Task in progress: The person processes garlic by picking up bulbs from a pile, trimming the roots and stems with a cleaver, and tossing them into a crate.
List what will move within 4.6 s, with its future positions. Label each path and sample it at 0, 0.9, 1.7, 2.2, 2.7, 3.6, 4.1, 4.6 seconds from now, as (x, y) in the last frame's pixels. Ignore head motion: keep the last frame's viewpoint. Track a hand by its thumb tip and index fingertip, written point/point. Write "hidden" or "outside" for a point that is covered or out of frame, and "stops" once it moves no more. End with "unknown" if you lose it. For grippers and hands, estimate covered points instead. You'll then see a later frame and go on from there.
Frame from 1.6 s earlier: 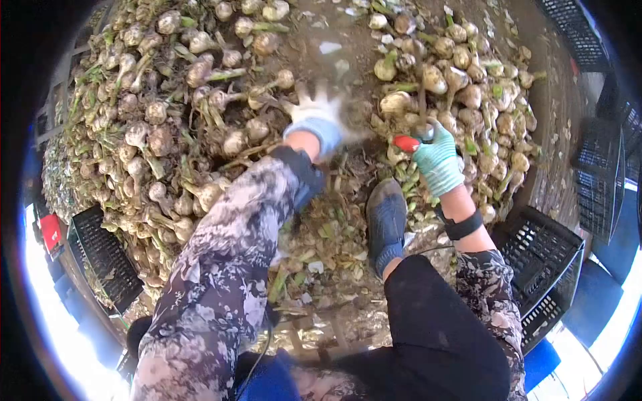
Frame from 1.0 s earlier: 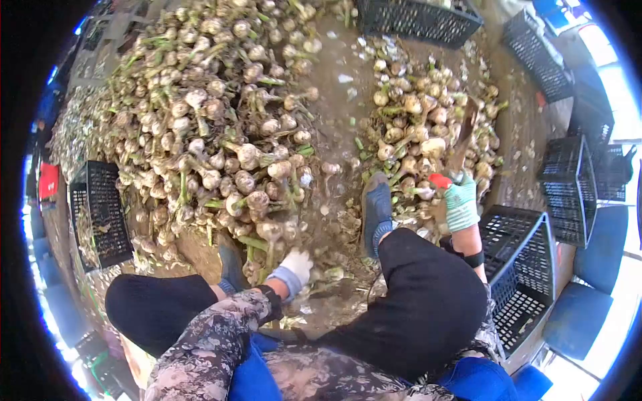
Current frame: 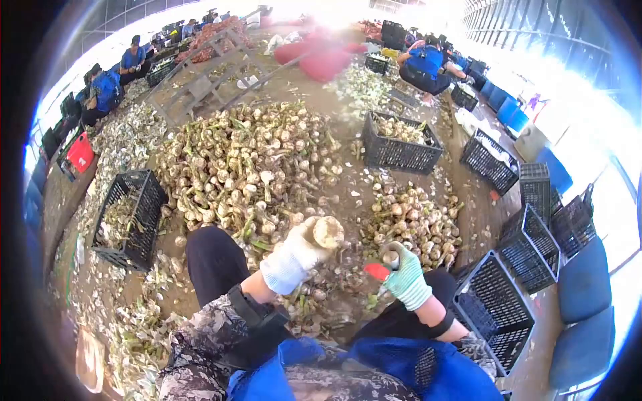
cleaver with wooden handle: (389, 251) (335, 203) (331, 213) (365, 153) (322, 239) (405, 190) (361, 201) (329, 173)
garlic bulb: hidden hidden (318, 201) (301, 177) (289, 177) hidden hidden hidden
left hand: (340, 248)/(334, 221) (290, 171)/(295, 179) (323, 211)/(327, 205) (299, 167)/(303, 169) (287, 164)/(296, 170) (301, 169)/(306, 172) (313, 190)/(311, 190) (316, 197)/(315, 191)
right hand: (371, 265)/(381, 257) (320, 218)/(329, 218) (353, 224)/(353, 218) (338, 185)/(346, 185) (300, 244)/(307, 246) (366, 205)/(373, 204) (336, 213)/(345, 212) (314, 197)/(321, 191)

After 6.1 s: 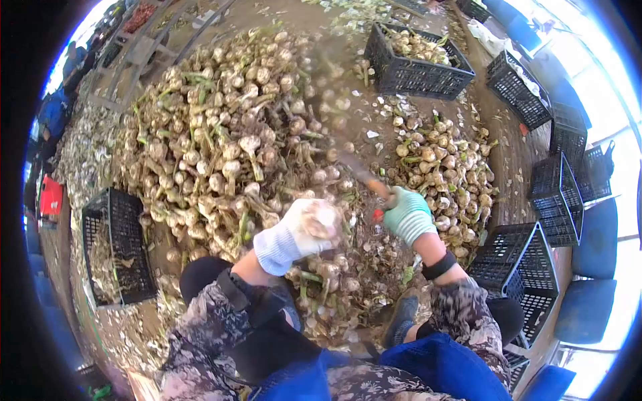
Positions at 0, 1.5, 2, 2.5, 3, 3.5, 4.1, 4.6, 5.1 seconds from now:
cleaver with wooden handle: (361, 172) (360, 188) (361, 217) (381, 225) (383, 213) (373, 229) (381, 196) (357, 218) (343, 212)
garlic bulb: hidden (336, 197) (344, 198) (330, 189) (330, 193) (331, 187) (328, 214) (415, 157) hidden
left hand: (337, 224)/(335, 217) (345, 202)/(341, 196) (351, 196)/(351, 204) (336, 194)/(334, 191) (339, 200)/(337, 197) (339, 191)/(338, 185) (341, 201)/(341, 210) (359, 150)/(369, 153) (325, 196)/(318, 191)
right hand: (381, 214)/(383, 204) (361, 242)/(366, 224) (366, 240)/(373, 226) (370, 244)/(379, 230) (373, 237)/(380, 222) (360, 246)/(368, 237) (370, 235)/(372, 215) (349, 238)/(362, 228) (329, 231)/(339, 220)

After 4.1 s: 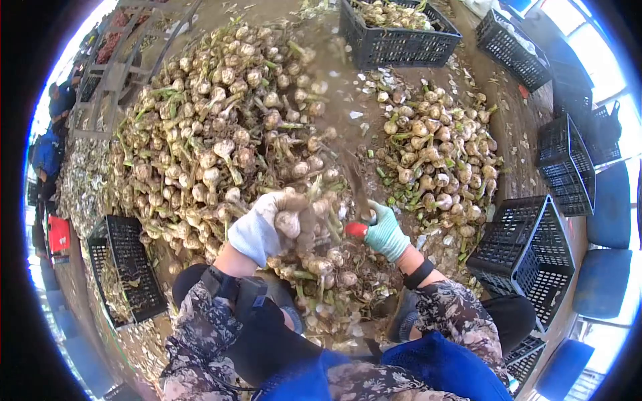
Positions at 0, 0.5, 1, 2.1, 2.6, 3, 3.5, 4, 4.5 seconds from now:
cleaver with wooden handle: (357, 187) (345, 209) (327, 206) (350, 190) (258, 234) (270, 232) (272, 204) (284, 207) (341, 200)
garlic bulb: (288, 222) (375, 142) hidden hidden hidden hidden hidden hidden hidden
garlic bulb: hidden hidden hidden (257, 236) (265, 212) (270, 212) (239, 201) (222, 184) hidden
left hand: (300, 204)/(302, 215) (302, 147)/(321, 146) (288, 199)/(283, 193) (281, 260)/(267, 216) (279, 235)/(277, 209) (293, 241)/(279, 216) (261, 207)/(247, 184) (210, 171)/(225, 181) (281, 156)/(279, 150)
right hand: (348, 233)/(351, 209) (337, 232)/(352, 219) (314, 227)/(324, 214) (355, 224)/(361, 205) (301, 258)/(303, 236) (307, 254)/(308, 231) (303, 234)/(311, 221) (272, 243)/(282, 235) (334, 217)/(344, 214)

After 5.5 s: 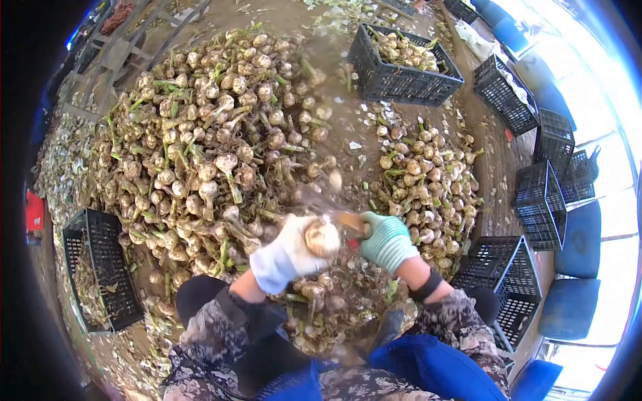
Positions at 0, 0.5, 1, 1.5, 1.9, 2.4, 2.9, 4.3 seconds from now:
cleaver with wooden handle: (329, 211) (347, 200) (323, 234) (325, 181) (383, 174) (304, 229) (371, 202) (321, 200)
garlic bulb: (321, 238) (307, 220) (262, 186) hidden hidden hidden hidden hidden
garlic bulb: hidden hidden hidden hidden (329, 207) (317, 211) (306, 188) hidden
left hand: (326, 249)/(328, 229) (320, 220)/(319, 205) (265, 169)/(280, 170) (302, 193)/(300, 182) (332, 225)/(331, 192) (324, 240)/(321, 213) (299, 184)/(310, 190) (303, 216)/(294, 194)
right hand: (363, 242)/(368, 231) (359, 236)/(365, 225) (300, 262)/(310, 257) (324, 209)/(336, 200) (362, 211)/(364, 204) (340, 248)/(347, 233) (358, 238)/(365, 226) (327, 243)/(339, 221)

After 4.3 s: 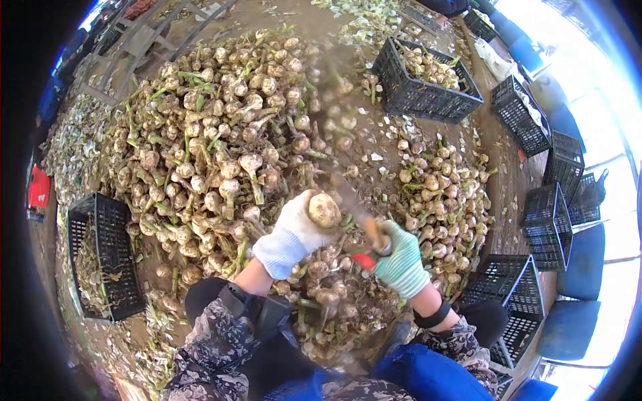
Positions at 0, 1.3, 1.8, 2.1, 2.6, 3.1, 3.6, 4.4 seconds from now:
cleaver with wooden handle: (356, 209) (361, 236) (335, 219) (325, 222) (383, 185) (334, 256) (330, 272) (407, 201)
garlic bulb: (323, 210) (431, 206) hidden hidden hidden hidden hidden hidden
garlic bulb: hidden hidden hidden hidden (332, 219) (343, 223) (343, 249) (325, 243)
left hand: (335, 222)/(325, 200) (353, 205)/(339, 169) (332, 201)/(333, 193) (322, 204)/(323, 196) (339, 237)/(337, 217) (340, 236)/(346, 217) (339, 276)/(345, 250) (327, 237)/(331, 208)
right hand: (359, 251)/(373, 230) (343, 249)/(353, 245) (330, 234)/(339, 224) (324, 237)/(330, 226) (342, 233)/(356, 207) (364, 274)/(374, 253) (369, 290)/(376, 273) (376, 256)/(373, 244)

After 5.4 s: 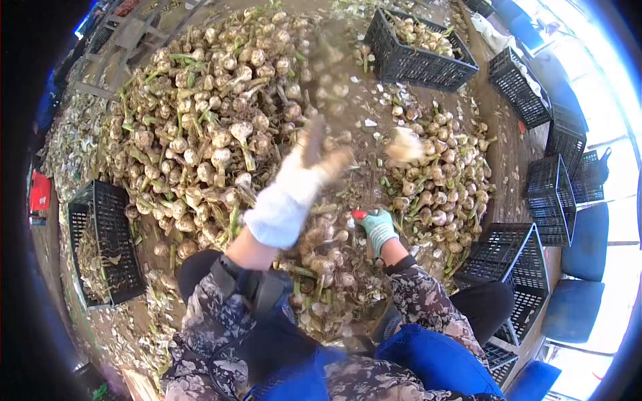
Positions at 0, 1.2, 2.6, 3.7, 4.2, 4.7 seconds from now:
cleaver with wooden handle: (370, 195) (314, 211) (314, 213) (334, 137) (303, 209) (300, 220)
garlic bulb: hidden (314, 181) (249, 156) hidden hidden hidden
garlic bulb: hidden hidden hidden (315, 197) (318, 181) (317, 189)
left hand: (340, 150)/(324, 119) (313, 200)/(335, 191) (233, 144)/(254, 144) (321, 223)/(324, 173) (321, 214)/(332, 189) (311, 203)/(321, 185)
right hand: (358, 218)/(365, 210) (355, 232)/(363, 211) (290, 242)/(298, 230) (351, 163)/(336, 164) (352, 234)/(366, 213) (351, 242)/(358, 219)

